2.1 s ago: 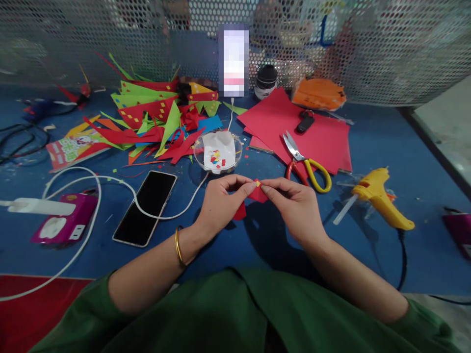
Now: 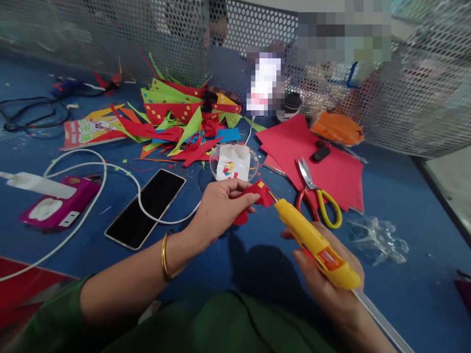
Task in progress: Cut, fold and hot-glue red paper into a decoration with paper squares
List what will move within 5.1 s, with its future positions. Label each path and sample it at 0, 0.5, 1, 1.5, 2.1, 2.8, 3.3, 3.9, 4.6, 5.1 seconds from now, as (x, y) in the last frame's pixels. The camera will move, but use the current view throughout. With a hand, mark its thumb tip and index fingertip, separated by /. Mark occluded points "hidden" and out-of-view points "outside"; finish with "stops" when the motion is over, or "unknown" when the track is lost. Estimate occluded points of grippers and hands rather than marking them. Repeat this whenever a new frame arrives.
yellow hot glue gun: (316, 245) (308, 247) (307, 246) (309, 244) (310, 244) (310, 243) (310, 244) (308, 245) (311, 245) (325, 239)
right hand: (291, 246)/(289, 236) (286, 244)/(287, 244) (286, 241)/(289, 246) (286, 241)/(291, 246) (287, 243)/(293, 246) (288, 241)/(296, 247) (286, 240)/(295, 245) (287, 241)/(295, 248) (288, 243)/(296, 253) (298, 239)/(294, 239)

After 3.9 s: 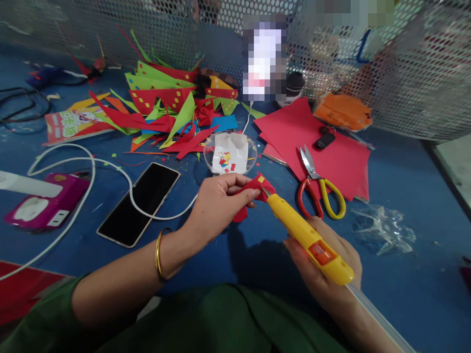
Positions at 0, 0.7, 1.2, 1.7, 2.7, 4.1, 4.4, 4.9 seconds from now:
folded red paper piece: (258, 187) (258, 186) (258, 187) (262, 191) (254, 204) (256, 206) (254, 205) (249, 197)
yellow hot glue gun: (311, 239) (314, 240) (331, 234) (419, 218) (401, 234) stops
left hand: (265, 190)/(260, 191) (264, 189)/(259, 189) (265, 190)/(256, 188) (273, 194)/(259, 188) (253, 206)/(252, 206) (251, 207)/(253, 207) (250, 205)/(251, 205) (247, 199)/(246, 198)
right hand: (288, 236)/(296, 242) (289, 238)/(298, 248) (300, 234)/(295, 233) (385, 223)/(386, 212) (315, 177)/(301, 173) (227, 156)/(232, 161) (228, 154)/(231, 158) (242, 139)/(241, 147)

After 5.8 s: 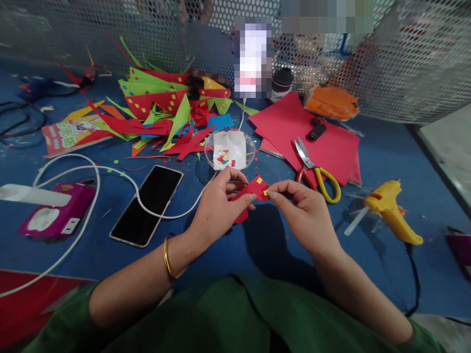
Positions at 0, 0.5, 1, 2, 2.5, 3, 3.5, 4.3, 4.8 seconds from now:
folded red paper piece: (257, 189) (257, 190) (258, 200) (258, 194) (257, 195) (257, 197) stops
left hand: (259, 195)/(246, 184) (255, 195)/(248, 192) (263, 197)/(260, 200) (260, 194)/(249, 187) (262, 196)/(257, 192) (264, 197)/(260, 193) (264, 195)/(258, 192) (263, 195)/(255, 191) (265, 194)/(257, 195)
right hand: (268, 191)/(266, 195) (270, 191)/(267, 195) (267, 194)/(263, 197) (275, 192)/(273, 196) (270, 195)/(267, 198) (269, 196)/(266, 198) (268, 196)/(266, 197) (264, 196)/(270, 184) (265, 196)/(272, 184)

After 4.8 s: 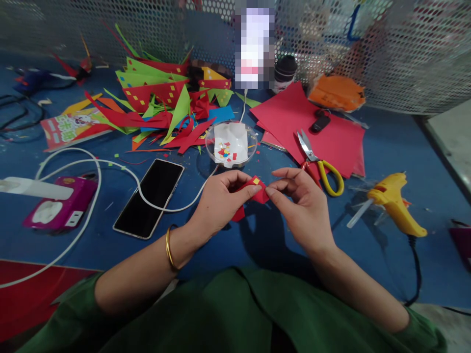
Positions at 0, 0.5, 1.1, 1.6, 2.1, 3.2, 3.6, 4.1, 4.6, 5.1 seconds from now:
folded red paper piece: (258, 191) (255, 182) (252, 179) (254, 180) (254, 177) (246, 171) stops
yellow hot glue gun: (393, 199) (393, 199) (394, 195) (386, 196) outside (303, 213) (301, 212) stops
small yellow paper square: hidden (256, 178) (255, 174) (256, 176) (255, 174) (249, 168) stops
left hand: (267, 186)/(259, 187) (260, 180)/(253, 185) (258, 180)/(253, 178) (261, 183)/(253, 182) (261, 183)/(252, 176) (252, 176)/(247, 174) stops
right hand: (267, 188)/(274, 176) (285, 177)/(295, 187) (382, 197)/(394, 184) (375, 206)/(384, 203) (434, 201)/(469, 198) (282, 218)/(284, 211) (282, 218)/(287, 211) (282, 216)/(287, 212) stops

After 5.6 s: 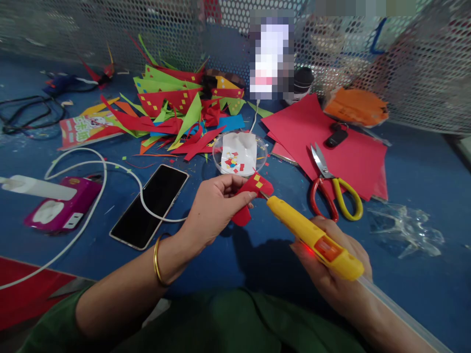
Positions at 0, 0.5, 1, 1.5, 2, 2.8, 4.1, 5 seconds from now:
folded red paper piece: (256, 186) (256, 186) (256, 186) (256, 186) (255, 184) (254, 183) (265, 204) (268, 207)
yellow hot glue gun: (315, 238) (316, 238) (316, 238) (316, 238) (316, 240) (396, 233) outside outside
small yellow paper square: (259, 184) (259, 184) (259, 184) (259, 184) (258, 182) (256, 180) (268, 202) (270, 204)
left hand: (264, 192)/(257, 189) (265, 193)/(257, 189) (265, 193)/(257, 189) (268, 193)/(257, 188) (266, 189)/(256, 187) (260, 189)/(251, 183) (263, 202)/(263, 206) (266, 205)/(266, 209)
right hand: (293, 239)/(300, 239) (292, 242)/(302, 240) (293, 240)/(303, 241) (293, 240)/(304, 241) (293, 242)/(302, 240) (346, 232)/(334, 224) (309, 162)/(293, 162) (237, 156)/(235, 162)

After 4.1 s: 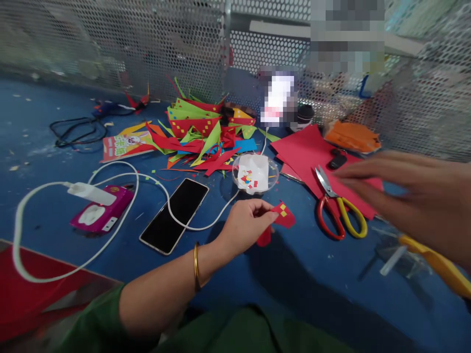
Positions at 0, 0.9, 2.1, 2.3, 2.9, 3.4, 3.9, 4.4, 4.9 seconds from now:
folded red paper piece: (281, 216) (284, 218) (285, 220) (284, 220) (284, 219) (281, 216) (277, 211) (277, 204) (274, 205)
small yellow paper square: (283, 214) (285, 216) (286, 218) (286, 217) (286, 218) (283, 215) (279, 210) (279, 202) (280, 202)
small yellow paper square: hidden hidden hidden hidden hidden (255, 165) (261, 163) (288, 196) (280, 205)
left hand: (279, 214)/(279, 218) (281, 217)/(282, 220) (281, 217)/(282, 222) (280, 218)/(281, 222) (280, 218)/(281, 221) (277, 215)/(279, 218) (273, 212)/(274, 210) (272, 209)/(276, 206) (274, 210)/(279, 209)
right hand: (321, 181)/(306, 180) (253, 173)/(250, 178) (249, 176)/(247, 181) (249, 175)/(247, 180) (255, 168)/(255, 173) (255, 167)/(256, 169) (262, 166)/(262, 166) (288, 198)/(287, 199) (289, 208)/(281, 210)

